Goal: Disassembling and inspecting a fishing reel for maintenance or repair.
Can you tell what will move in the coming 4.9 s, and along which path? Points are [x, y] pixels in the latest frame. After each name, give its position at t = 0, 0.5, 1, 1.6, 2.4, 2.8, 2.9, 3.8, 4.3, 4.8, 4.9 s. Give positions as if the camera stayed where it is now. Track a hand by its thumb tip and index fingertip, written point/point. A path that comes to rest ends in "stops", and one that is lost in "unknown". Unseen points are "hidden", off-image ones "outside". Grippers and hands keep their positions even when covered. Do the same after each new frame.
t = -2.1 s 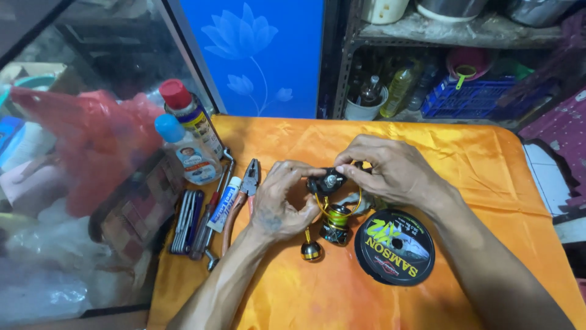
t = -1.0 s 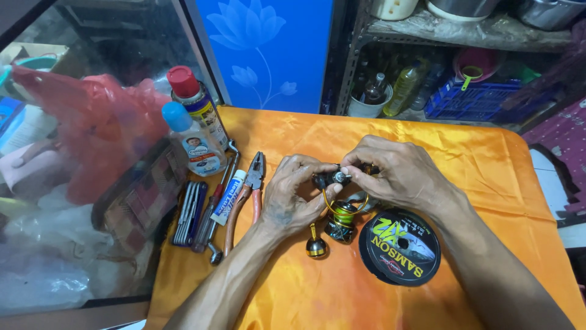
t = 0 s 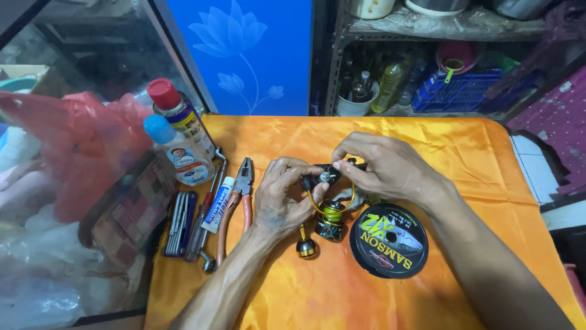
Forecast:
left hand: [326, 185]/[321, 171] [324, 184]/[321, 171] [323, 184]/[320, 171] [324, 185]/[320, 170] [319, 182]/[321, 171] [319, 182]/[320, 170] [319, 182]/[321, 170] [322, 187]/[320, 168] [320, 209]/[320, 168] [316, 184]/[315, 188] [313, 184]/[312, 187]
right hand: [338, 160]/[339, 165] [337, 169]/[338, 174] [335, 177]/[340, 177] [340, 171]/[339, 173] [342, 172]/[346, 176] [349, 169]/[351, 170] [350, 170]/[353, 169] [348, 165]/[341, 174] [337, 168]/[324, 164] [331, 179]/[312, 179] [331, 178]/[311, 171]

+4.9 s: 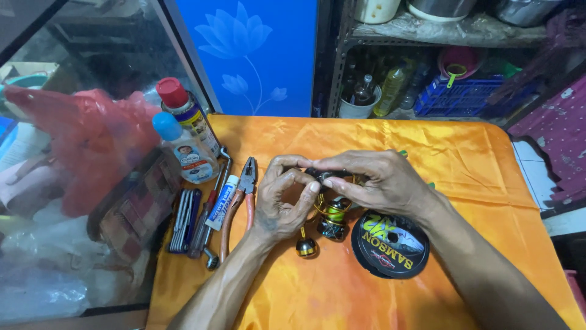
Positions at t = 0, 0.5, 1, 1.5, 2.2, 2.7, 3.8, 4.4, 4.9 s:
left hand: [316, 184]/[316, 187] [309, 174]/[316, 176] [307, 171]/[314, 175] [306, 170]/[314, 175] [306, 170]/[313, 177] [305, 171]/[312, 176] [311, 174]/[312, 176] [310, 176]/[312, 179] [314, 177]/[312, 182]
right hand: [334, 178]/[315, 170] [341, 183]/[333, 168] [340, 177]/[332, 173] [340, 178]/[331, 174] [338, 176]/[336, 178] [338, 176]/[338, 179] [346, 184]/[339, 186] [336, 185]/[330, 187] [330, 189]/[318, 179]

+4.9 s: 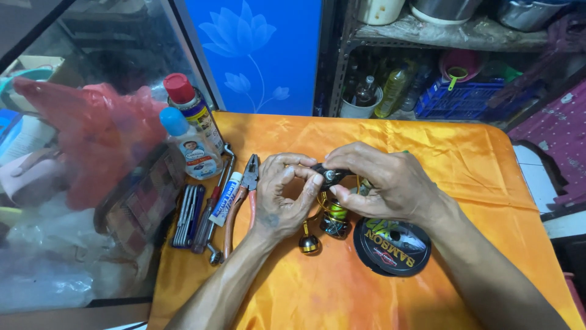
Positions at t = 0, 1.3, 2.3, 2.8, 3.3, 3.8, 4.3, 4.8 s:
right hand: [335, 186]/[324, 176] [329, 174]/[329, 166] [328, 175]/[328, 168] [328, 177]/[328, 171] stops

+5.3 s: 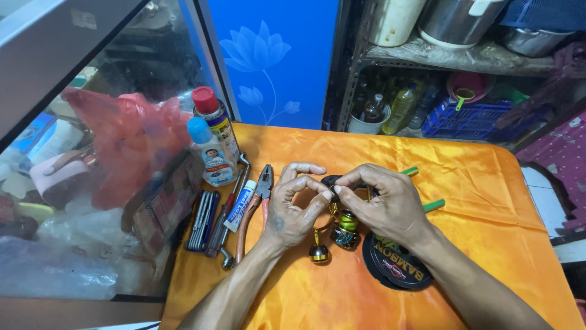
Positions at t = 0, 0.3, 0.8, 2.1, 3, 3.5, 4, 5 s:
black fishing reel body with gold handle and bail: [331, 186] [331, 186] [331, 186] [331, 186] [331, 186] [343, 186] [339, 187] [337, 188]
reel spool with neon green line: [346, 228] [346, 228] [346, 228] [346, 228] [346, 228] [346, 228] [345, 225] [373, 198]
black Samson fishing line spool: [400, 257] [400, 257] [400, 257] [400, 257] [400, 247] [409, 255] [413, 259] [413, 259]
left hand: [328, 193]/[328, 195] [327, 190]/[327, 192] [315, 190]/[314, 194] [282, 206]/[285, 197] [360, 216]/[362, 180] [343, 179]/[350, 158] [327, 167]/[351, 162] [348, 199]/[358, 172]
right hand: [341, 186]/[337, 187] [338, 191]/[336, 191] [361, 184]/[353, 175] [404, 198]/[402, 188] [389, 260]/[385, 208] [382, 269]/[383, 220] [359, 233]/[362, 216] [391, 205]/[390, 196]

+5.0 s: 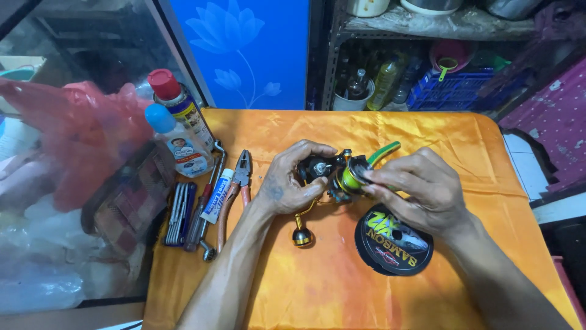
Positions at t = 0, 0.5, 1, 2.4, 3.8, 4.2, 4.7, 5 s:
black fishing reel body with gold handle and bail: [318, 170] [307, 171] [307, 170] [327, 166] [329, 165] [328, 158] [320, 169] [318, 167]
reel spool with neon green line: [350, 178] [332, 161] [328, 164] [369, 153] [396, 131] [375, 154] [359, 160] [344, 158]
left hand: [327, 181]/[335, 152] [330, 182]/[331, 148] [332, 185]/[335, 147] [335, 196]/[332, 158] [338, 208]/[335, 158] [331, 174]/[328, 156] [310, 147]/[320, 129] [309, 145]/[323, 135]
right hand: [369, 184]/[367, 175] [350, 176]/[345, 165] [346, 181]/[338, 169] [385, 159]/[386, 153] [413, 136]/[420, 131] [392, 160]/[395, 151] [378, 169]/[376, 164] [365, 167]/[356, 163]

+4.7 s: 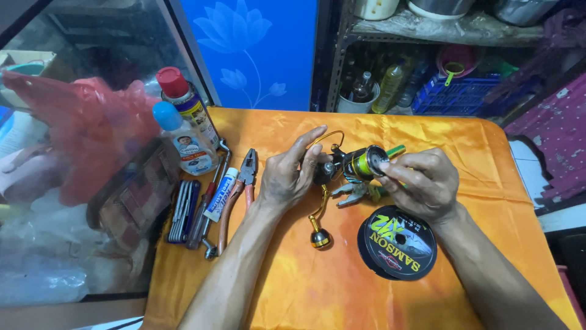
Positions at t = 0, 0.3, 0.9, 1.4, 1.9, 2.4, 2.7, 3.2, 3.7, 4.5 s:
black fishing reel body with gold handle and bail: [326, 171] [323, 169] [323, 166] [322, 166] [315, 169] stops
reel spool with neon green line: [364, 163] [349, 160] [338, 161] stops
left hand: [315, 149]/[326, 131] [315, 147]/[329, 137] [315, 149]/[330, 130] [321, 153]/[330, 131] [348, 186]/[332, 132] [342, 180]/[330, 131] [343, 180]/[330, 131] [343, 184]/[328, 131] [344, 181]/[329, 132] [340, 180]/[330, 132]
right hand: [384, 172]/[382, 167] [370, 170]/[362, 165] [354, 174]/[343, 165] [355, 176]/[349, 166] [358, 174]/[347, 167] [348, 176]/[343, 152] [339, 174]/[347, 149] [332, 187]/[340, 142] [341, 176]/[341, 145] [334, 181]/[342, 145]

